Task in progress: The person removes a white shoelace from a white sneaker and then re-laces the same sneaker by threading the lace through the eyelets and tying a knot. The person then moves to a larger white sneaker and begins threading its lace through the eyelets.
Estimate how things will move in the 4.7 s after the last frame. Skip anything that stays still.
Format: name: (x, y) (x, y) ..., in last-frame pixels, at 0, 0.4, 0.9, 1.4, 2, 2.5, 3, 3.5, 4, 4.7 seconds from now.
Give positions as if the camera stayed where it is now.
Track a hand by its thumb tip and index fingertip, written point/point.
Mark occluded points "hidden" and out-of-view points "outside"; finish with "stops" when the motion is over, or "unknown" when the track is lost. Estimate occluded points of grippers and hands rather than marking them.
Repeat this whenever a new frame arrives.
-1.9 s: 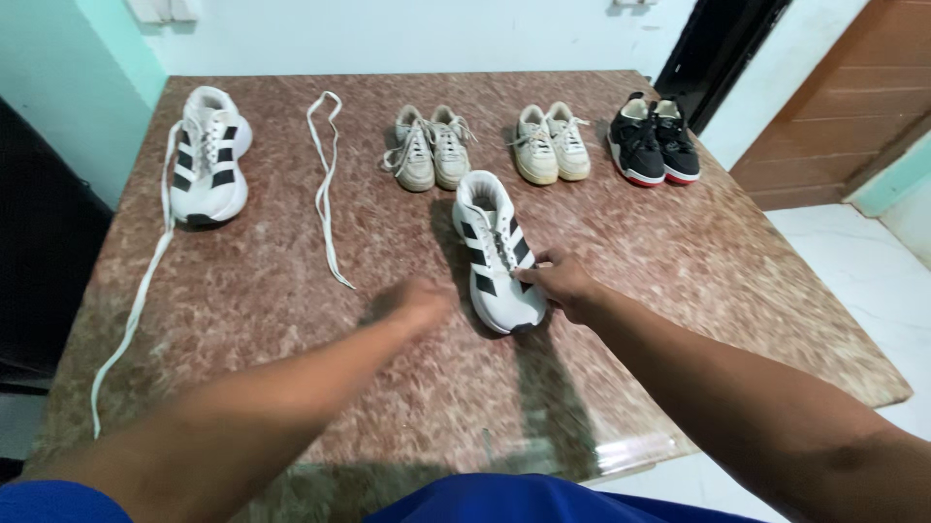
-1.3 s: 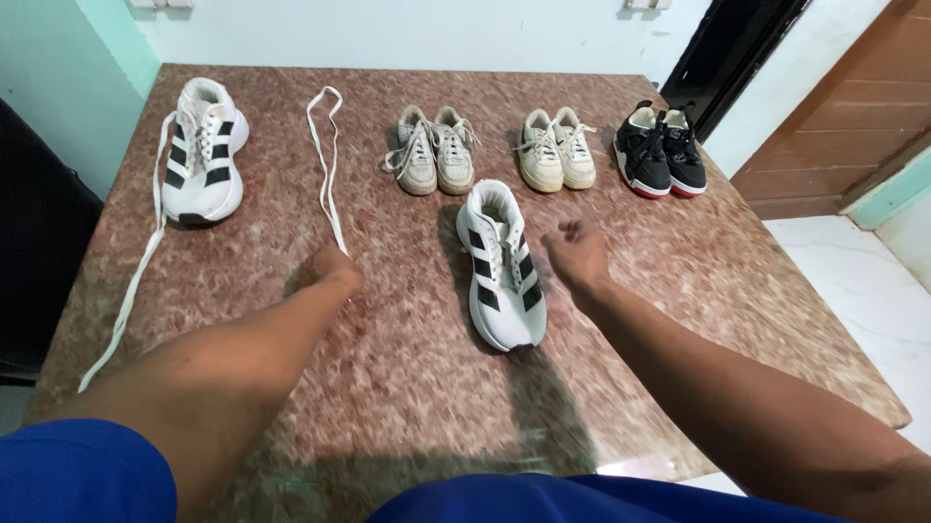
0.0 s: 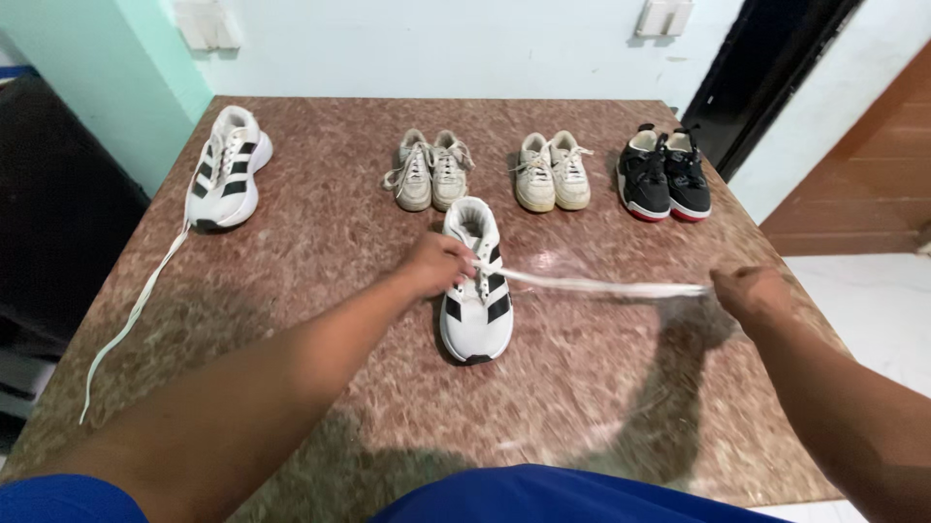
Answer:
white sneaker with black stripes: (476, 285) (476, 285) (476, 285) (476, 285) (446, 278) (437, 278) (436, 277) (443, 277) (442, 274) (422, 268)
white shoelace: (611, 288) (599, 313) (648, 310) (643, 311) (607, 311) (592, 316) (632, 310) stops
left hand: (468, 266)/(473, 261) (498, 286)/(501, 274) (496, 281)/(493, 288) (504, 288)/(492, 297) (485, 309)/(471, 305) (477, 311)/(470, 310) (483, 310)/(477, 305) (473, 298)/(476, 298) (477, 301)/(477, 300) (444, 282)/(450, 287)
right hand: (715, 277)/(724, 291) (552, 272)/(544, 264) (514, 289)/(516, 293) (518, 291)/(517, 295) (581, 269)/(585, 277) (552, 282)/(545, 288) (497, 304)/(502, 307) (494, 301)/(493, 297) (492, 299)/(497, 297) (473, 309)/(472, 283)

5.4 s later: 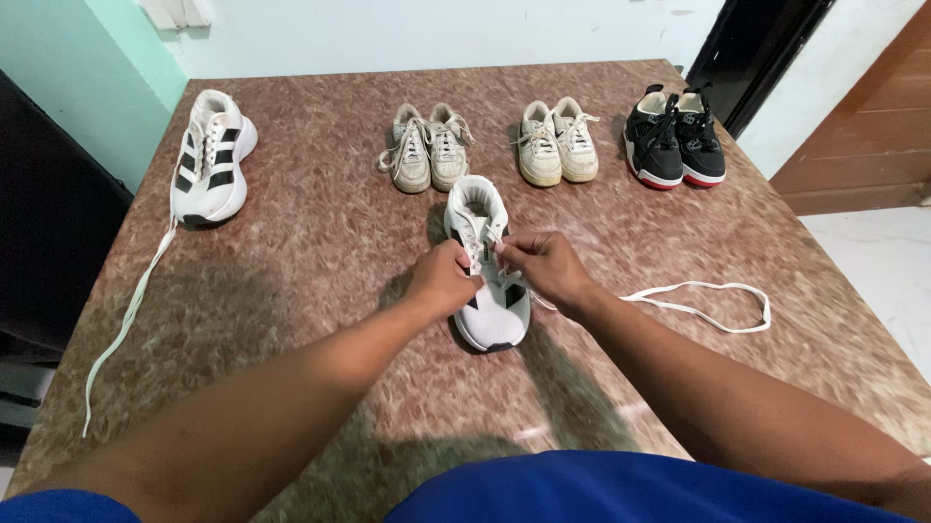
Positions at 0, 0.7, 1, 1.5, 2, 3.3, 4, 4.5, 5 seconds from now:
white shoelace: (662, 295) (640, 278) (642, 278) (640, 282) (631, 285) (458, 271) (439, 274) (435, 277) (452, 276)
left hand: (482, 282)/(465, 267) (483, 284)/(465, 276) (484, 258)/(460, 257) (479, 255)/(469, 270) (469, 280)/(462, 277) (296, 263)/(297, 268) (199, 263)/(171, 269) (179, 293)/(156, 301) (377, 280)/(373, 270)
right hand: (497, 248)/(490, 255) (507, 241)/(505, 251) (503, 273)/(506, 273) (494, 273)/(494, 270) (478, 273)/(479, 285) (488, 304)/(488, 270) (494, 310)/(490, 271) (494, 309)/(489, 272) (528, 289)/(526, 279)

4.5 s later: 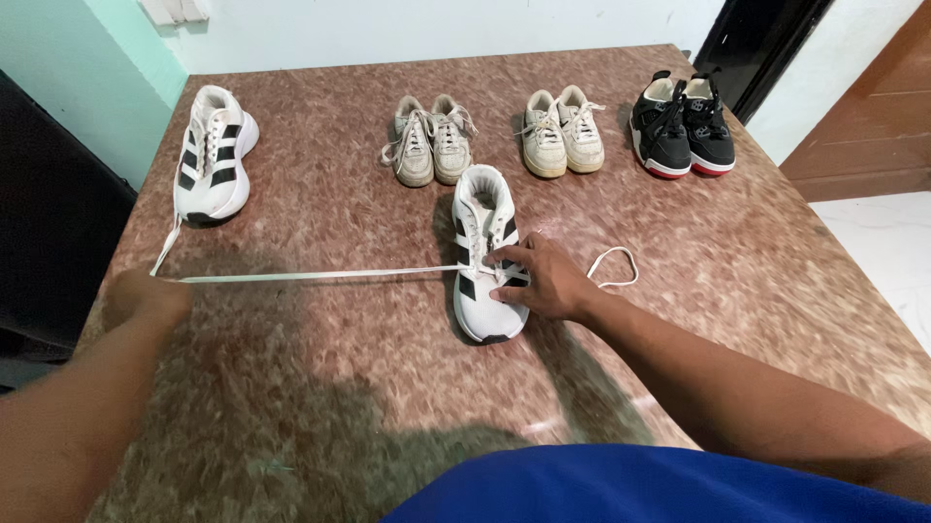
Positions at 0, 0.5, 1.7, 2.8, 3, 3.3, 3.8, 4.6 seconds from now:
white shoelace: (436, 269) (454, 267) (489, 270) (475, 272) (486, 272) (496, 271) (499, 265) (494, 261)
left hand: (182, 291)/(158, 299) (378, 273)/(374, 264) (435, 271)/(441, 280) (379, 283)/(374, 295) (387, 279)/(381, 285) (429, 281)/(425, 279) (459, 280)/(437, 258) (481, 254)/(463, 257)
right hand: (497, 301)/(491, 263) (530, 279)/(528, 269) (498, 272)/(531, 238) (490, 280)/(510, 236) (573, 256)/(590, 242) (688, 318)/(671, 307) (672, 249)/(680, 250) (500, 257)/(501, 262)

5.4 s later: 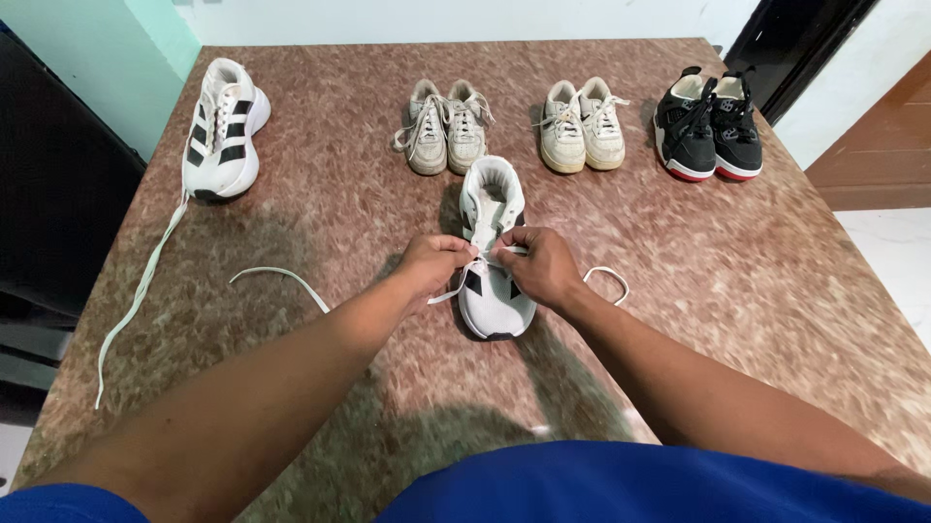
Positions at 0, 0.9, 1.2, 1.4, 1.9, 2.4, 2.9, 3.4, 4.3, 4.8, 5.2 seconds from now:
white shoelace: (487, 260) (490, 258) (489, 257) (489, 256) (485, 253) (485, 253) (478, 258) (467, 246) (480, 253) stops
left hand: (475, 251)/(477, 254) (478, 252)/(475, 255) (477, 252)/(474, 253) (477, 251)/(472, 253) (479, 256)/(471, 250) (474, 253)/(469, 252) (465, 250)/(465, 252) (251, 180)/(230, 192) (373, 212)/(366, 210) (481, 257)/(467, 258) (451, 255)/(447, 251)
right hand: (498, 253)/(499, 254) (495, 250)/(496, 255) (494, 252)/(494, 254) (492, 249)/(490, 254) (490, 249)/(486, 253) (490, 249)/(486, 254) (480, 238)/(495, 242) (488, 244)/(503, 250) (494, 239)/(500, 251) stops

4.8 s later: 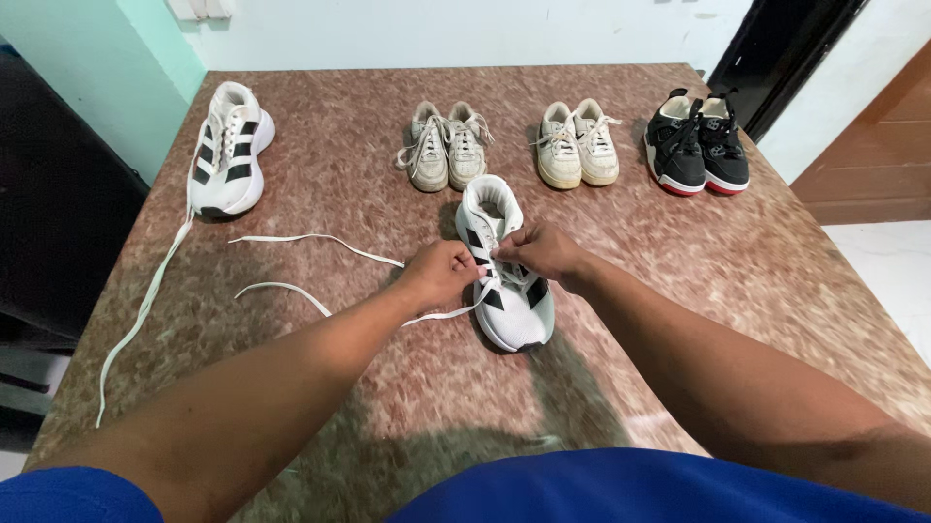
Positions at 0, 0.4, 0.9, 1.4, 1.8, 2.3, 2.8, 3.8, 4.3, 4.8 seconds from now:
white shoelace: (486, 273) (481, 269) (491, 272) (486, 276) (486, 275) (512, 275) (517, 274) (519, 277) (524, 266) (535, 264)
left hand: (482, 275)/(468, 275) (453, 273)/(448, 269) (350, 261)/(345, 255) (273, 287)/(240, 291) (364, 247)/(356, 241) (509, 258)/(506, 258) (510, 265)/(506, 265) (516, 268)/(515, 272) (483, 238)/(498, 225) (476, 231)/(483, 222)
right hand: (496, 255)/(503, 265) (497, 258)/(500, 268) (517, 251)/(510, 259) (523, 246)/(519, 258) (511, 272)/(533, 274) (532, 263)/(533, 267) (534, 263)/(536, 264) (528, 279)/(533, 278) (611, 256)/(614, 261) (776, 295)/(794, 311)

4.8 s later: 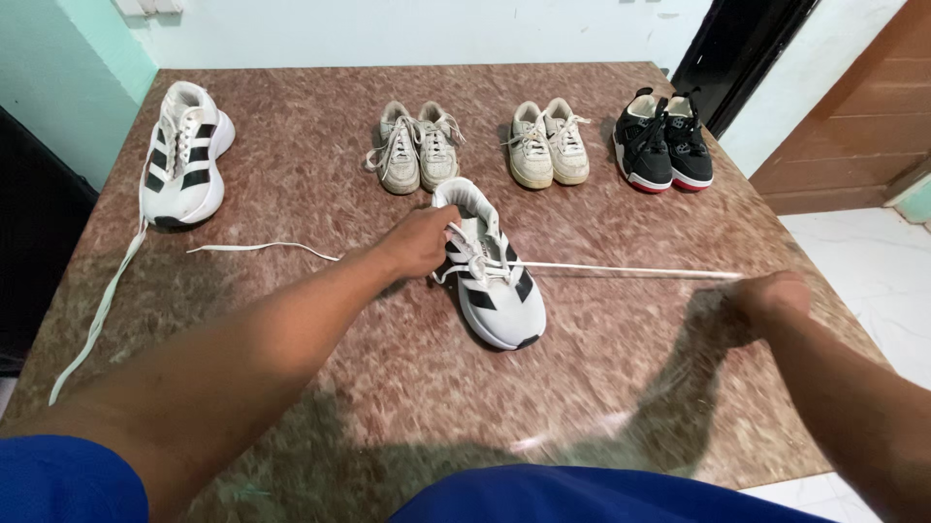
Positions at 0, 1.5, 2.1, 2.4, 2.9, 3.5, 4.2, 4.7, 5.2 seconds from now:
white shoelace: (509, 264) (501, 271) (493, 274) (498, 276) (500, 274) (485, 277) (476, 278) (467, 273) (450, 261)
left hand: (448, 235)/(455, 226) (462, 263)/(463, 215) (443, 245)/(426, 260) (486, 265)/(447, 228) (486, 275)/(439, 233) (473, 275)/(459, 280) (473, 272)/(456, 272) (461, 269)/(455, 269) (213, 178)/(200, 174)
right hand: (740, 286)/(757, 301) (553, 251)/(558, 256) (707, 270)/(728, 296) (711, 276)/(724, 291) (651, 226)/(648, 227) (491, 257)/(492, 259) (480, 268)/(480, 269) (472, 258)/(485, 274) (480, 261)/(489, 271)

